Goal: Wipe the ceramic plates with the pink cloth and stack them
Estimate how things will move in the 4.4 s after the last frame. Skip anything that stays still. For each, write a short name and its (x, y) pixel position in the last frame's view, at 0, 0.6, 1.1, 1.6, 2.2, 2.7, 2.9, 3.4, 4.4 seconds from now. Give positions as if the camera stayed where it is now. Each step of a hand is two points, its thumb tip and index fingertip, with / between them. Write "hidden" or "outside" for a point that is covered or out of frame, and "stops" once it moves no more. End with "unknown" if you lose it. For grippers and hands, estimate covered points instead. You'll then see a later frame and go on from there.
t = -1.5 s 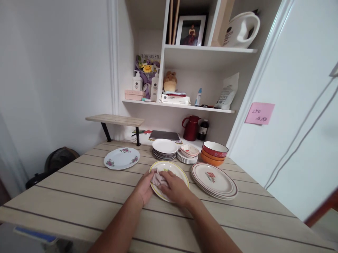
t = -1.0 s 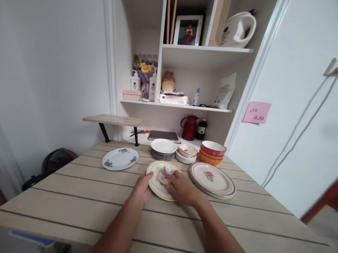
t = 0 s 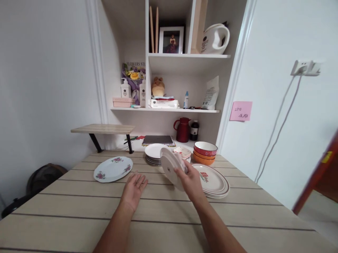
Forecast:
yellow-rimmed floral plate: (173, 169) (159, 183) (160, 182) (161, 186) (163, 190) (164, 190) (166, 192) (157, 186) (163, 191)
pink cloth: (181, 160) (181, 170) (180, 155) (153, 178) (161, 173) (163, 164) (148, 169) (166, 170) (145, 184)
left hand: (138, 175)/(138, 172) (147, 175)/(149, 171) (148, 176)/(151, 172) (150, 178)/(152, 175) (153, 179)/(156, 175) (152, 179)/(157, 175) (153, 180)/(155, 176) (147, 176)/(152, 174) (136, 173)/(155, 175)
right hand: (175, 168)/(175, 159) (173, 169)/(172, 165) (184, 165)/(180, 157) (162, 191)/(150, 178) (165, 184)/(162, 177) (166, 165)/(161, 162) (148, 175)/(142, 173) (163, 181)/(163, 167) (148, 198)/(139, 207)

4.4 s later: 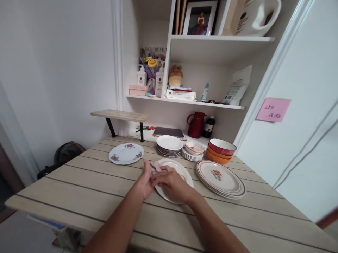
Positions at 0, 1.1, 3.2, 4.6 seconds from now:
yellow-rimmed floral plate: (173, 181) (173, 175) (176, 161) (173, 179)
pink cloth: (157, 171) (172, 168) (199, 189) (181, 170)
left hand: (148, 159)/(166, 164) (162, 168)/(164, 165) (161, 165)/(149, 149) (168, 172)/(173, 172)
right hand: (159, 184)/(150, 190) (164, 178)/(154, 169) (190, 166)/(185, 160) (196, 157)/(192, 150)

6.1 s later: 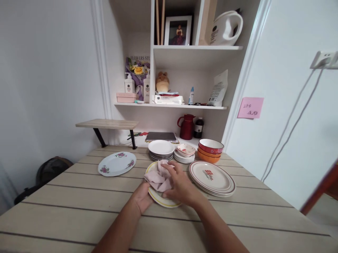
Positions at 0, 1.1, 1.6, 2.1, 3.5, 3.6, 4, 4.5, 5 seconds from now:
yellow-rimmed floral plate: (165, 185) (171, 190) (171, 191) (170, 190) (160, 178) (161, 178) (168, 184) (169, 186) (172, 189)
pink cloth: (160, 176) (170, 179) (172, 180) (174, 178) (174, 186) (169, 189) (172, 169) (162, 181) (166, 164)
left hand: (161, 181)/(166, 174) (163, 182)/(168, 181) (163, 182)/(169, 181) (160, 179)/(168, 179) (150, 171)/(157, 170) (150, 171)/(160, 170) (153, 170)/(166, 172) (152, 169)/(167, 171) (155, 172)/(170, 173)
right hand: (165, 198)/(162, 166) (174, 183)/(172, 171) (175, 178)/(171, 173) (176, 189)/(170, 179) (178, 192)/(171, 186) (174, 196)/(165, 192) (173, 175)/(170, 168) (166, 186)/(157, 177) (167, 169)/(163, 162)

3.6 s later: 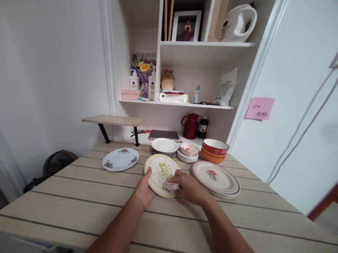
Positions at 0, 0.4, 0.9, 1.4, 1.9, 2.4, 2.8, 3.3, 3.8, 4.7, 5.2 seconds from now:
yellow-rimmed floral plate: (164, 176) (170, 182) (172, 184) (175, 187) (174, 186) (168, 178) (172, 181) (173, 184) (172, 182) (171, 182) (169, 179)
pink cloth: (172, 186) (175, 167) (165, 178) (169, 161) (173, 160) (182, 178) (161, 187) (170, 164) (162, 173) (162, 174) (178, 186)
left hand: (153, 167)/(163, 167) (156, 167)/(169, 169) (155, 166)/(170, 169) (158, 169)/(172, 171) (162, 172)/(172, 173) (158, 169)/(165, 169) (153, 166)/(170, 169) (156, 166)/(170, 167) (155, 167)/(169, 168) (155, 166)/(170, 169) (152, 165)/(167, 167)
right hand: (176, 193)/(167, 189) (176, 173)/(173, 166) (169, 184)/(160, 174) (169, 167)/(166, 160) (176, 166)/(171, 157) (187, 184)/(181, 177) (164, 196)/(154, 187) (174, 168)/(169, 161) (169, 179)/(160, 164) (168, 179)/(159, 170) (184, 191)/(177, 185)

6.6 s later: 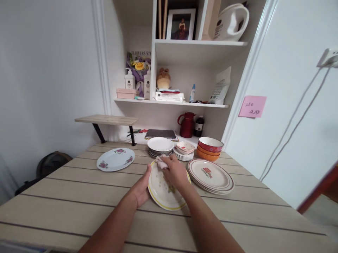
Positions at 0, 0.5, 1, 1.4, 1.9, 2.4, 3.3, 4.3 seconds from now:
yellow-rimmed floral plate: (169, 184) (166, 179) (169, 182) (171, 187) (169, 185) (163, 178) (168, 181) (167, 180)
pink cloth: (162, 162) (171, 184) (179, 156) (161, 161) (169, 159) (173, 185) (170, 174) (160, 183)
left hand: (153, 165)/(166, 168) (149, 165)/(163, 167) (156, 169)/(165, 169) (165, 180)/(167, 173) (162, 178)/(166, 172) (155, 171)/(162, 171) (148, 166)/(164, 168) (151, 166)/(164, 167)
right hand: (165, 168)/(160, 160) (175, 190)/(169, 184) (180, 164)/(181, 158) (166, 167)/(159, 158) (172, 165)/(168, 157) (180, 194)/(174, 186) (176, 179)/(167, 173) (165, 189)/(157, 184)

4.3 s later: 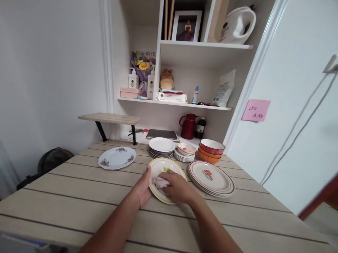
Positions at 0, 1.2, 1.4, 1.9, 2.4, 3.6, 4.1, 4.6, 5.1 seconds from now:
pink cloth: (161, 183) (166, 181) (160, 178) (174, 177) (164, 172) (175, 177) (165, 170) (170, 181) (171, 172)
left hand: (153, 166)/(166, 168) (154, 167)/(164, 169) (154, 167)/(163, 170) (154, 168)/(164, 171) (155, 170)/(162, 170) (158, 173)/(163, 173) stops
right hand: (165, 190)/(158, 184) (173, 186)/(164, 179) (167, 185)/(157, 176) (179, 181)/(174, 177) (168, 176)/(162, 169) (179, 181)/(175, 179) (170, 174)/(164, 168) (176, 187)/(170, 182) (174, 176)/(170, 172)

